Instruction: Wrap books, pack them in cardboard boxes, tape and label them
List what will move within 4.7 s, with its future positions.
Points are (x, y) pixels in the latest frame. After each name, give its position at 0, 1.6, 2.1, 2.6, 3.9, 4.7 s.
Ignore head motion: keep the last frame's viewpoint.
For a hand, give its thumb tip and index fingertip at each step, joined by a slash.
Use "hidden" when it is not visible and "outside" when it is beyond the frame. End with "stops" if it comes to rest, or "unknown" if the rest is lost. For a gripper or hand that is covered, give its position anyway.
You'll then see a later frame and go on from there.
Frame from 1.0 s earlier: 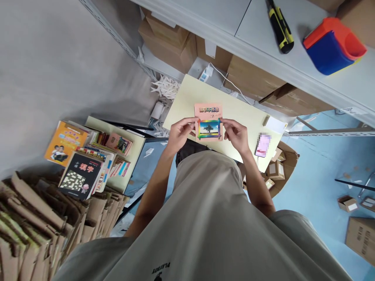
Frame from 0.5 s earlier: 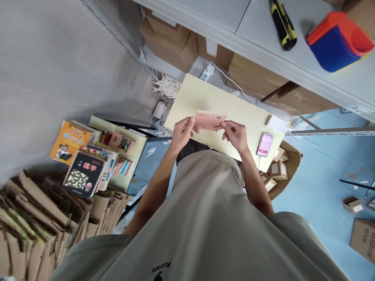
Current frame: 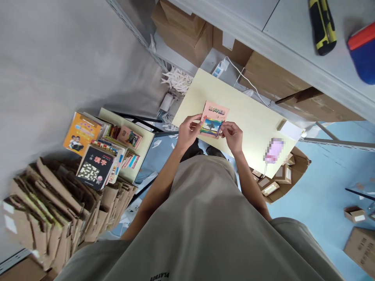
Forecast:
small pink book: (213, 120) (206, 92) stops
white foam wrap sheet: hidden (175, 105) (183, 109) (170, 103) (199, 86) (230, 125)
right hand: (220, 125)/(221, 125) (187, 108)/(188, 109) unknown

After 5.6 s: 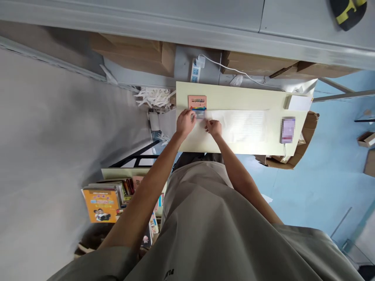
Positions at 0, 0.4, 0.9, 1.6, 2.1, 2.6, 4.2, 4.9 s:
small pink book: (197, 105) (198, 107) (231, 113) (241, 126) (240, 125) (244, 120) (237, 123) (225, 126)
white foam wrap sheet: (226, 127) (230, 126) (260, 130) (260, 130) (258, 134) (252, 127) (238, 129) (227, 127)
left hand: (194, 116)/(196, 114) (194, 104)/(191, 102) (226, 107)/(217, 107) (234, 121)/(232, 121) (234, 119)/(231, 119) (236, 122)/(235, 127) (238, 133)/(236, 132) (227, 137)/(230, 145)
right hand: (205, 119)/(206, 127) (206, 120)/(207, 128) (231, 121)/(226, 126) (255, 129)/(253, 130) (261, 133)/(264, 138) (237, 135)/(235, 134) (234, 116)/(236, 111) (227, 114)/(227, 108)

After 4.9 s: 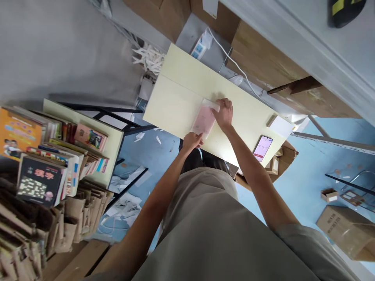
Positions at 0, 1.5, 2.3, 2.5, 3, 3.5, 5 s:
yellow and black utility knife: hidden outside (204, 116) (202, 111) (199, 110) (186, 142) outside
left hand: (202, 132)/(201, 141) (220, 63)/(239, 45) (191, 116)/(200, 107) (189, 114)/(200, 104) (191, 114)/(201, 105) (194, 115)/(201, 106) (197, 123)/(198, 118)
right hand: (211, 108)/(214, 103) (320, 4)/outside (201, 124)/(208, 115) (199, 118)/(206, 109) (197, 119)/(203, 109) (187, 150)/(185, 146) (234, 92)/(233, 85)

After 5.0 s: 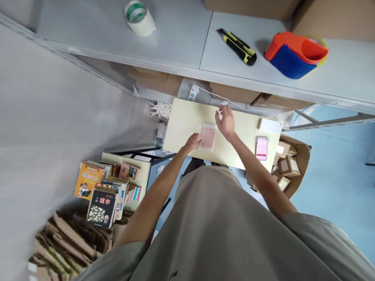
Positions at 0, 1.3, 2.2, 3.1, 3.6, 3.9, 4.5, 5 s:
small pink book: (207, 137) (240, 134) (229, 128) (219, 131) (196, 135) (180, 126) (181, 116) (183, 119)
white foam wrap sheet: (207, 137) (240, 133) (230, 127) (220, 130) (195, 133) (179, 125) (181, 116) (183, 119)
left hand: (201, 140)/(201, 137) (231, 135)/(227, 136) (230, 139)/(228, 133) (222, 145)/(219, 134) (189, 138)/(190, 129) (176, 130)/(177, 127) (173, 125)/(175, 122) (147, 162)/(151, 158)
right hand: (218, 111)/(216, 108) (249, 139)/(248, 137) (236, 130)/(233, 137) (223, 137)/(221, 141) (203, 139)/(209, 132) (185, 129)/(191, 127) (185, 125)/(190, 122) (154, 153)/(160, 147)

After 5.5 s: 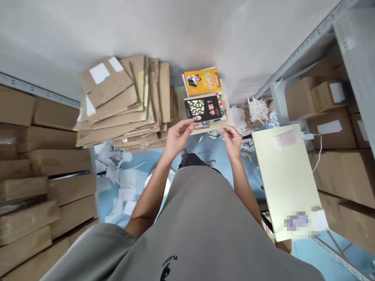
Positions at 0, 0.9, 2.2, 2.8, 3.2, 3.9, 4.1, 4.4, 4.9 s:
small cardboard box with white label: (105, 80) (74, 77) (253, 168) (291, 174) (293, 172) (286, 173) stops
left hand: (195, 124)/(196, 121) (111, 116)/(112, 106) (236, 143)/(236, 136) (283, 155)/(279, 151) (286, 154)/(284, 152) (291, 163)/(284, 159) (290, 166)/(283, 160) (293, 166)/(285, 160) (289, 170)/(289, 165)
right hand: (221, 128)/(220, 126) (106, 86)/(118, 93) (262, 192)/(254, 196) (303, 197)/(292, 198) (305, 190)/(294, 190) (307, 187)/(300, 183) (310, 188)/(302, 183) (307, 190)/(299, 186) (309, 198)/(304, 189)

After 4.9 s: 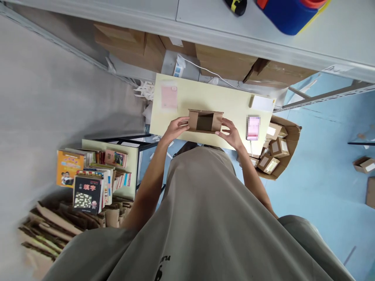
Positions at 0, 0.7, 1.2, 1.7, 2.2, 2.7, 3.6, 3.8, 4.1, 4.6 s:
small cardboard box with white label: (205, 121) (204, 121) (201, 120) (201, 120) (195, 118) stops
orange and blue tape dispenser: (291, 14) (291, 14) (291, 14) (291, 14) (291, 14) (289, 3) (201, 103) (196, 110) (190, 114) (194, 117)
left hand: (190, 127)/(190, 119) (192, 124)/(192, 117) (188, 117)/(189, 117) (189, 116)/(185, 115) (188, 107)/(184, 101) (245, 18)/outside (189, 120)/(190, 117) (168, 110)/(166, 96) (149, 118)/(148, 97) (115, 125)/(118, 103)
right hand: (216, 132)/(218, 119) (217, 123)/(218, 120) (216, 122)/(216, 124) (214, 121)/(219, 123) (219, 114)/(224, 116) (278, 11)/outside (190, 111)/(200, 112) (185, 119)/(198, 117) (178, 130)/(192, 119) (180, 130)/(182, 126)

